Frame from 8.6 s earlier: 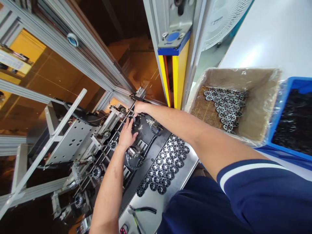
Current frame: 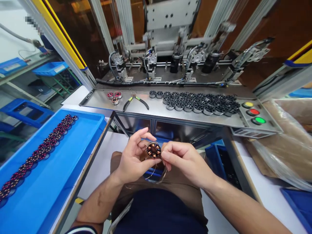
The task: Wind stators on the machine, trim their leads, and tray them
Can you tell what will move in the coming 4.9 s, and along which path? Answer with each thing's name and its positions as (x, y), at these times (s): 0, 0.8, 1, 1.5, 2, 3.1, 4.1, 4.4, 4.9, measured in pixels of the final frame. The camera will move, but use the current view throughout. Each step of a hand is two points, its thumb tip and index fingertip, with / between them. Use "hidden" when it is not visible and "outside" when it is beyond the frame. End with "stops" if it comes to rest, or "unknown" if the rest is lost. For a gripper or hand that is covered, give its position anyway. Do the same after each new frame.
copper-wound stator: (153, 151) (153, 152) (151, 150) (152, 156) (153, 156) (146, 157) (156, 163) (154, 161) (154, 158)
left hand: (160, 159)/(147, 128) (154, 161)/(149, 139) (153, 160)/(153, 142) (156, 159)/(151, 147) (154, 158)/(153, 147) (151, 161)/(152, 146) (161, 175)/(162, 156) (161, 172)/(161, 155) (164, 167)/(153, 149)
right hand: (159, 152)/(166, 164) (163, 150)/(166, 158) (163, 151)/(166, 159) (162, 149)/(162, 154) (163, 145)/(164, 151) (163, 154)/(161, 155) (162, 179)/(157, 168) (161, 168)/(160, 172) (167, 164)/(164, 164)

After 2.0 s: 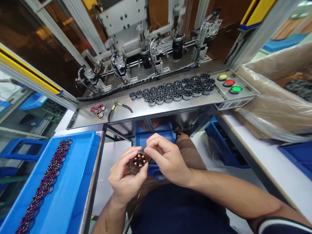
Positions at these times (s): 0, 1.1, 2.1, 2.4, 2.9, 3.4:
copper-wound stator: (140, 160) (133, 164) (138, 169) (136, 167) (135, 164) (137, 161)
left hand: (144, 160)/(138, 151) (141, 166)/(134, 152) (144, 179)/(147, 159) (143, 177)/(145, 157) (146, 171)/(131, 156) (144, 178)/(138, 148)
right hand: (144, 147)/(148, 152) (146, 156)/(144, 159) (144, 184)/(136, 175) (143, 172)/(142, 177) (150, 165)/(140, 169) (147, 156)/(144, 164)

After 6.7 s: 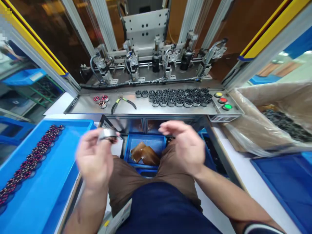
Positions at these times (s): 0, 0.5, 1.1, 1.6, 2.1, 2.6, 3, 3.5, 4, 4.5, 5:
copper-wound stator: (109, 136) (139, 148) (141, 147) (144, 144) (141, 142) (142, 137) (141, 134) (144, 139) (139, 136) (142, 144) (147, 146)
left hand: (114, 137)/(109, 130) (140, 152)/(134, 144) (145, 156)/(140, 153) (139, 146)/(144, 143) (130, 137)/(145, 140) (130, 142)/(128, 134) (141, 140)/(145, 143) (143, 152)/(133, 136) (143, 144)/(136, 133) (146, 156)/(140, 138) (150, 154)/(145, 138)
right hand: (171, 132)/(161, 128) (148, 150)/(147, 141) (148, 142)/(146, 146) (148, 143)/(149, 145) (148, 139)/(149, 143) (150, 128)/(150, 135) (152, 132)/(152, 138) (152, 131)/(153, 137) (147, 136)/(149, 142) (152, 144)/(139, 149) (150, 150)/(149, 139)

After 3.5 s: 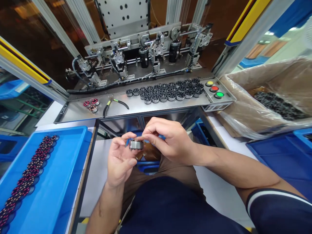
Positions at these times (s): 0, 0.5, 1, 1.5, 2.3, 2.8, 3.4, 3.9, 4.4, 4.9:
copper-wound stator: (136, 144) (132, 141) (135, 149) (141, 150) (138, 149) (135, 151) (110, 155) (91, 163) (109, 147) (114, 149)
green and black wire cutters: (114, 103) (114, 103) (114, 103) (114, 103) (114, 103) (114, 103) (114, 103) (109, 97) (156, 176) (146, 165)
left hand: (137, 158)/(126, 141) (136, 149)/(128, 138) (140, 161)/(132, 143) (145, 158)/(139, 141) (143, 155)/(137, 139) (138, 155)/(138, 143) (114, 159)/(108, 149) (90, 162)/(91, 156) (111, 151)/(106, 140) (119, 153)/(111, 141)
right hand: (143, 135)/(145, 141) (138, 140)/(142, 146) (144, 149)/(133, 154) (145, 153)/(141, 144) (144, 147)/(149, 154) (148, 154)/(146, 140) (116, 106)/(117, 101) (115, 95)/(111, 93) (162, 203)/(151, 169) (151, 172)/(135, 154)

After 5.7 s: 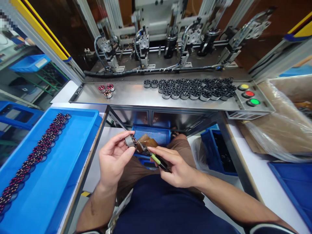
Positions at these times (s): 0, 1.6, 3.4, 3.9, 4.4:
copper-wound stator: (131, 141) (137, 151) (111, 150) (119, 147) (124, 148)
green and black wire cutters: (155, 158) (158, 158) (154, 152) (149, 167) (149, 166)
left hand: (134, 145)/(129, 132) (138, 153)/(138, 147) (118, 156)/(109, 144) (122, 152)/(108, 142) (123, 154)/(110, 143)
right hand: (160, 165)/(145, 148) (161, 165)/(149, 145) (153, 168)/(145, 149) (158, 184)/(136, 157) (155, 182)/(136, 156)

